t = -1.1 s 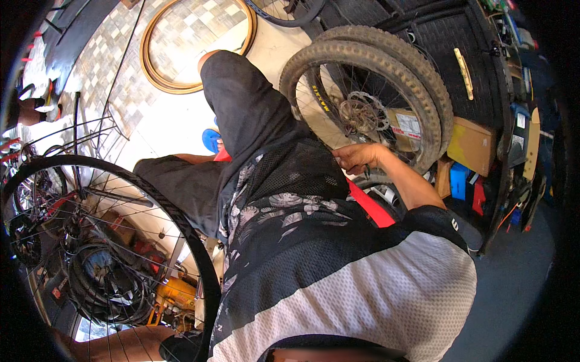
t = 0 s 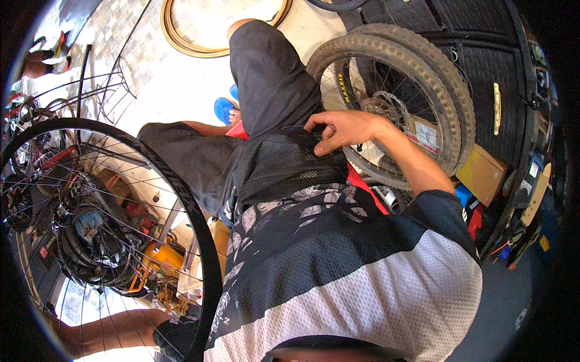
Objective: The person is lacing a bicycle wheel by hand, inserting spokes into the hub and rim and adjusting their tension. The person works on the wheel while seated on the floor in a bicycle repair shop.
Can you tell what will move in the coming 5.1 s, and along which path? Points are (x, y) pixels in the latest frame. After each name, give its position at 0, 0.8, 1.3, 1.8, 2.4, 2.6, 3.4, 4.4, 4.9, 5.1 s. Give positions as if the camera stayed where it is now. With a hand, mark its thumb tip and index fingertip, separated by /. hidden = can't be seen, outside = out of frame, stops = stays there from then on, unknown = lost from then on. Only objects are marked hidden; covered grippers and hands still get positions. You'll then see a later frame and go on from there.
black bicycle rim with spokes: hidden hidden (75, 310) hidden (73, 340) hidden (77, 347) (68, 299) (65, 292) (66, 282)
black wheel hub: hidden hidden (64, 231) hidden (100, 327) (96, 336) (84, 318) (47, 207) (51, 190) (72, 177)
right hand: (315, 155)/(309, 135) (297, 68)/(296, 62) (72, 153)/(76, 132) unknown

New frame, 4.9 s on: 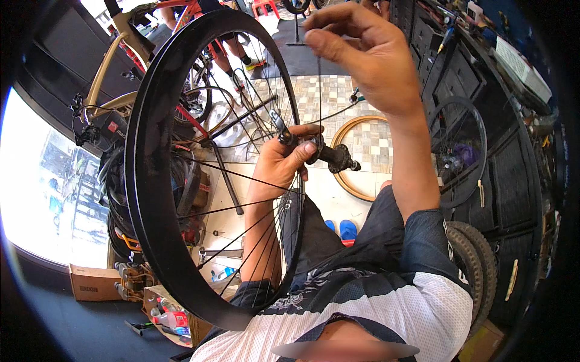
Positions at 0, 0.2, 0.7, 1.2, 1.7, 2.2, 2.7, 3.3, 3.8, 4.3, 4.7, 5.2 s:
black bicycle rim with spokes: (216, 167) (217, 168) (216, 165) (224, 161) (225, 160) (227, 159) (228, 159) (229, 163) (222, 169) stops
black wheel hub: (326, 154) (327, 164) (331, 164) (339, 178) (341, 160) (338, 151) (332, 143) (335, 149) (301, 154) (228, 156) (201, 150) (219, 145)
thin black spoke: (320, 81) (295, 71) (369, 85) (342, 102) (283, 118) (297, 120) (337, 141) (348, 135) (298, 38) (121, 9) (123, 7) (118, 13)
left hand: (315, 143)/(318, 131) (323, 157)/(326, 145) (321, 151)/(327, 143) (337, 165)/(341, 160) (332, 149)/(335, 150) (328, 142)/(326, 135) (314, 134)/(313, 127) (316, 139)/(316, 132) (255, 134)/(263, 128) (165, 149)/(179, 128) (130, 107)/(137, 96) (194, 119)/(196, 93)
right hand: (309, 40)/(306, 28) (288, 78)/(288, 64) (374, 61)/(375, 59) (341, 113)/(328, 93) (329, 147)/(322, 134) (353, 153)/(338, 130) (382, 163)/(384, 155) (382, 143)/(374, 134) (352, 55)/(329, 45) (212, 11)/(204, 14) (219, 7)/(214, 10) (212, 13)/(209, 18)

